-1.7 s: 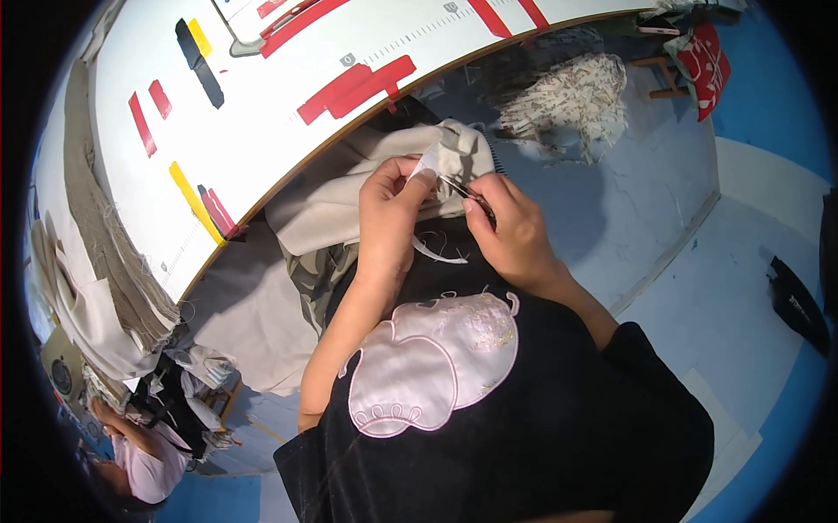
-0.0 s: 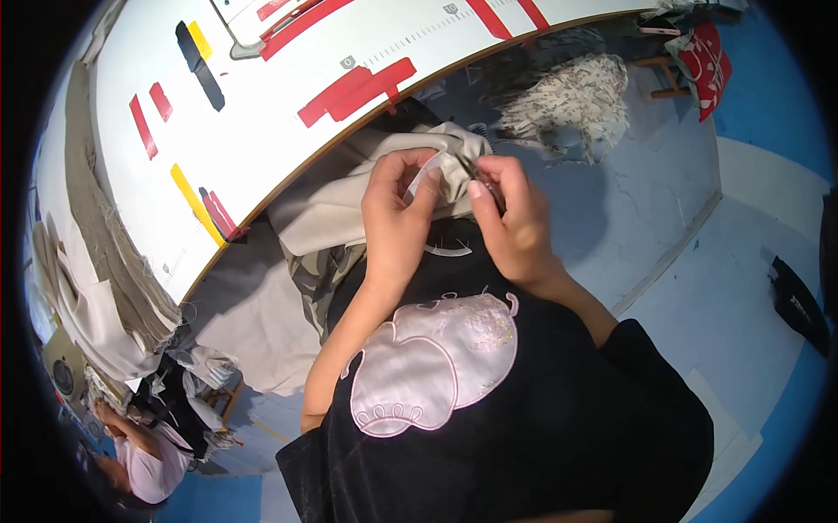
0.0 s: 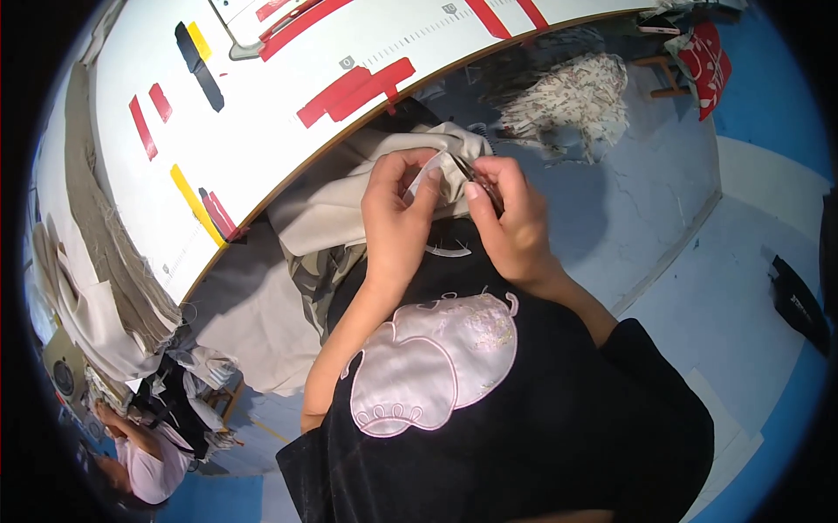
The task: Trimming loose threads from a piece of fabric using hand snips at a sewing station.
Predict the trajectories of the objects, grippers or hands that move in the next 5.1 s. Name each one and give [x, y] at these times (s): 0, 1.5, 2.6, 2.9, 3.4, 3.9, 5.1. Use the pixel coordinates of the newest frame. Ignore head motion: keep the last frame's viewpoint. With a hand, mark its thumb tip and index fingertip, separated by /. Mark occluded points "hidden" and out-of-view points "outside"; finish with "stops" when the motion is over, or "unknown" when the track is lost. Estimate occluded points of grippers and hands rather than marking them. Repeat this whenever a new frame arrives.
white label strip: [423, 175] [431, 173] [421, 189] [427, 183] [438, 171] [439, 169] [424, 168]
left hand: [435, 173]/[432, 160] [438, 169]/[440, 166] [439, 175]/[438, 177] [431, 172]/[431, 172] [440, 175]/[441, 166] [443, 176]/[442, 168] [430, 172]/[432, 163]
right hand: [467, 190]/[479, 165] [467, 191]/[472, 178] [458, 175]/[465, 163] [455, 167]/[465, 159] [469, 193]/[472, 180] [468, 198]/[471, 185] [461, 190]/[475, 169]

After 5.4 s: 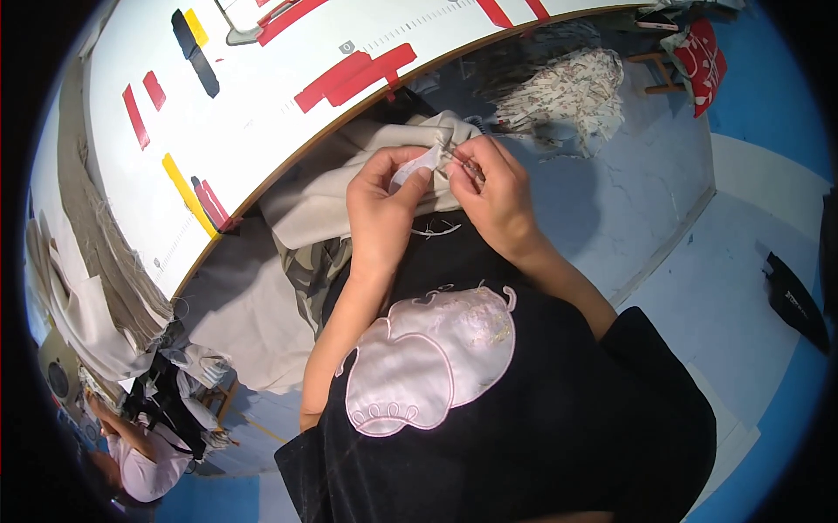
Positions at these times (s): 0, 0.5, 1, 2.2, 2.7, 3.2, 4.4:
black metal thread snips: [466, 167] [464, 182] [461, 178] [479, 150] [462, 173] [465, 170] hidden
white label strip: [415, 165] [416, 155] [416, 156] [414, 161] [412, 163] [413, 167] [483, 105]
left hand: [427, 169]/[424, 157] [430, 157]/[428, 146] [428, 160]/[427, 147] [426, 162]/[427, 154] [432, 154]/[434, 156] [435, 157]/[434, 155] [454, 175]/[433, 161]
right hand: [451, 167]/[462, 155] [462, 192]/[461, 176] [461, 188]/[461, 170] [464, 152]/[470, 141] [463, 190]/[464, 168] [464, 186]/[457, 168] [480, 146]/[478, 156]

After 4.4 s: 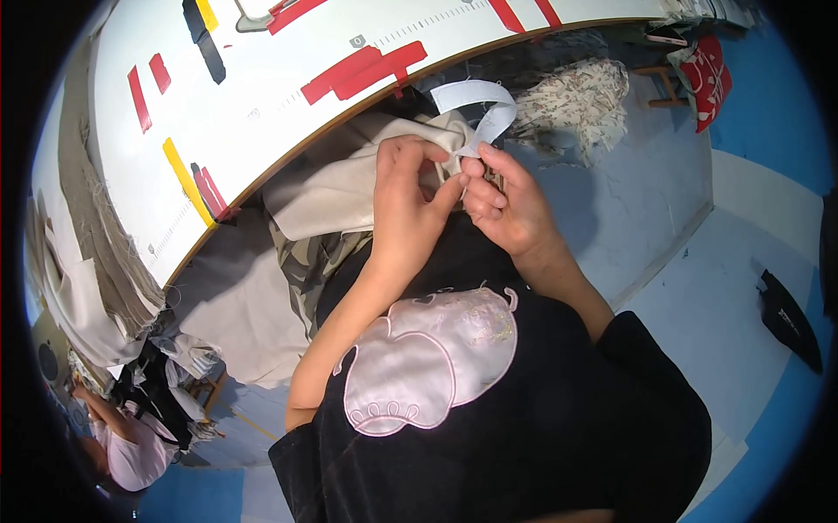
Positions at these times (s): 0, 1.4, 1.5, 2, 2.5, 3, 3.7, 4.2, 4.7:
black metal thread snips: hidden [475, 176] [475, 177] [474, 176] [472, 175] [467, 158] [477, 147] [470, 171] [470, 170]
white label strip: [490, 107] [517, 122] [510, 122] [521, 132] [526, 141] [530, 145] [453, 162] stops
left hand: [456, 176]/[436, 161] [430, 172]/[429, 164] [429, 171]/[429, 163] [426, 171]/[427, 162] [428, 172]/[428, 164] [433, 174]/[431, 168] [441, 172]/[434, 162] [434, 169]/[431, 162] [435, 168]/[432, 160]
right hand: [484, 148]/[482, 158] [480, 184]/[477, 174] [480, 185]/[477, 175] [478, 186]/[470, 171] [474, 183]/[466, 167] [458, 166]/[469, 146] [462, 159]/[465, 146] [477, 179]/[471, 163] [476, 177]/[470, 164]

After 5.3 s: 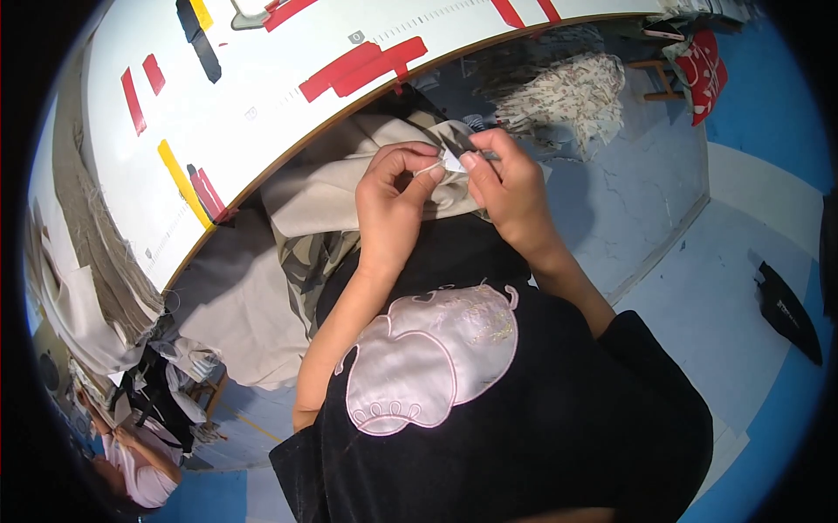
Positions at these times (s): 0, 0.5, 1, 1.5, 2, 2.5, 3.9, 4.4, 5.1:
beige fabric piece: [338, 175] [334, 176] [335, 176] [334, 175] [337, 176] [334, 173] [333, 177] [381, 173] [381, 227]
black metal thread snips: [469, 152] [468, 165] [468, 166] [468, 166] [462, 151] [529, 107] hidden hidden hidden
white label strip: [453, 161] [448, 146] [446, 149] [446, 149] [443, 155] [504, 104] hidden hidden hidden
left hand: [437, 170]/[436, 168] [430, 161]/[428, 155] [426, 160]/[425, 154] [427, 160]/[426, 154] [433, 164]/[431, 161] [412, 152]/[413, 148] [423, 172]/[415, 146] [300, 235]/[289, 211] [291, 350]/[288, 349]
right hand: [464, 158]/[466, 152] [474, 171]/[465, 156] [470, 171]/[463, 163] [474, 170]/[461, 159] [463, 157]/[460, 150] [535, 117]/[523, 104] [487, 35]/[470, 14] [481, 147]/[478, 142] [484, 147]/[476, 115]

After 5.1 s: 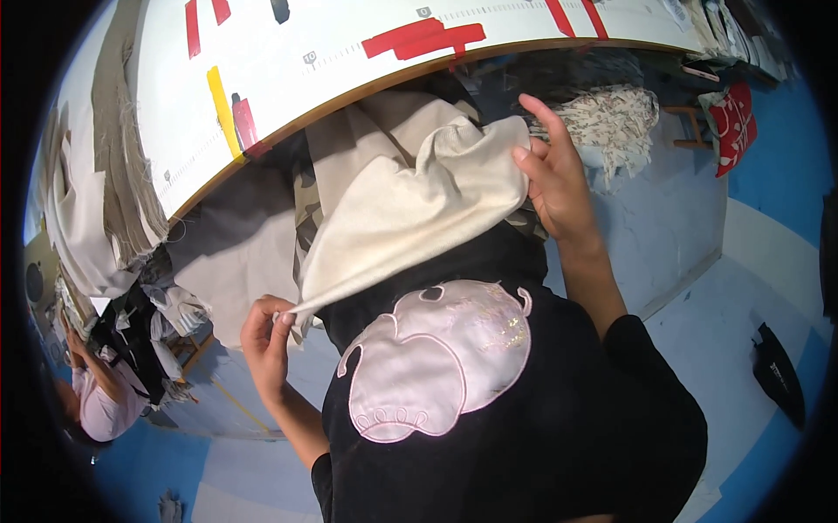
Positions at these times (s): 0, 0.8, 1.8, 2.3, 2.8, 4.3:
beige fabric piece: [406, 203] [379, 207] [203, 124] [231, 71] [211, 98] [169, 141]
left hand: [286, 313]/[283, 311] [279, 302]/[277, 292] unknown
right hand: [520, 146]/[516, 115] [497, 164]/[462, 126] outside outside outside [279, 14]/outside

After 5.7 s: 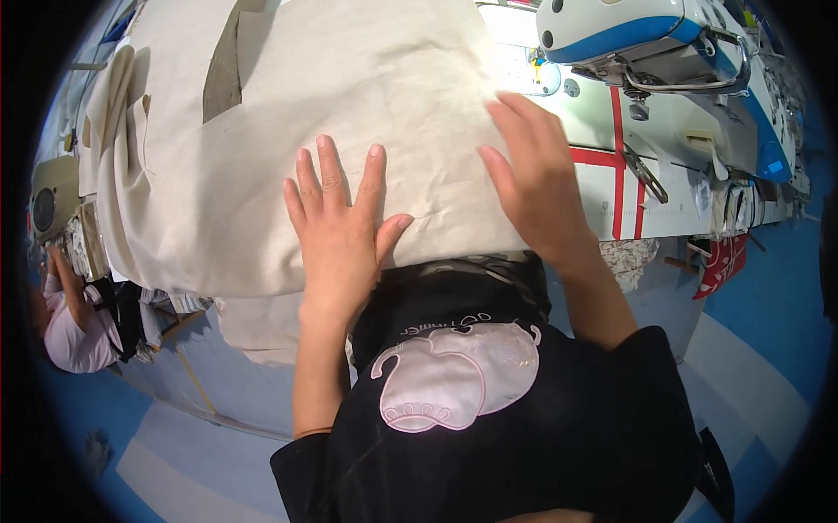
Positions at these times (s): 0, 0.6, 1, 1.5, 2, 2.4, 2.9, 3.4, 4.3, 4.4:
beige fabric piece: [360, 131] [384, 120] [311, 115] [311, 135] [321, 125] [321, 124] [312, 136] [315, 156] [316, 177] [316, 177]
left hand: [396, 213]/[377, 150] [323, 71]/[358, 52] [279, 84]/[308, 64] [292, 80]/[316, 60] [301, 64]/[321, 45] [306, 59]/[323, 38] [317, 91]/[329, 69] [324, 108]/[330, 86] [333, 114]/[333, 89] [334, 113]/[333, 88]
right hand: [485, 155]/[490, 104] [480, 149]/[484, 119] [254, 279]/[230, 247] [363, 135]/[352, 111] [377, 44]/[381, 43] [426, 16]/[423, 24] [376, 248]/[372, 226] [381, 269]/[366, 242] [376, 211]/[374, 204] [384, 207]/[386, 197]

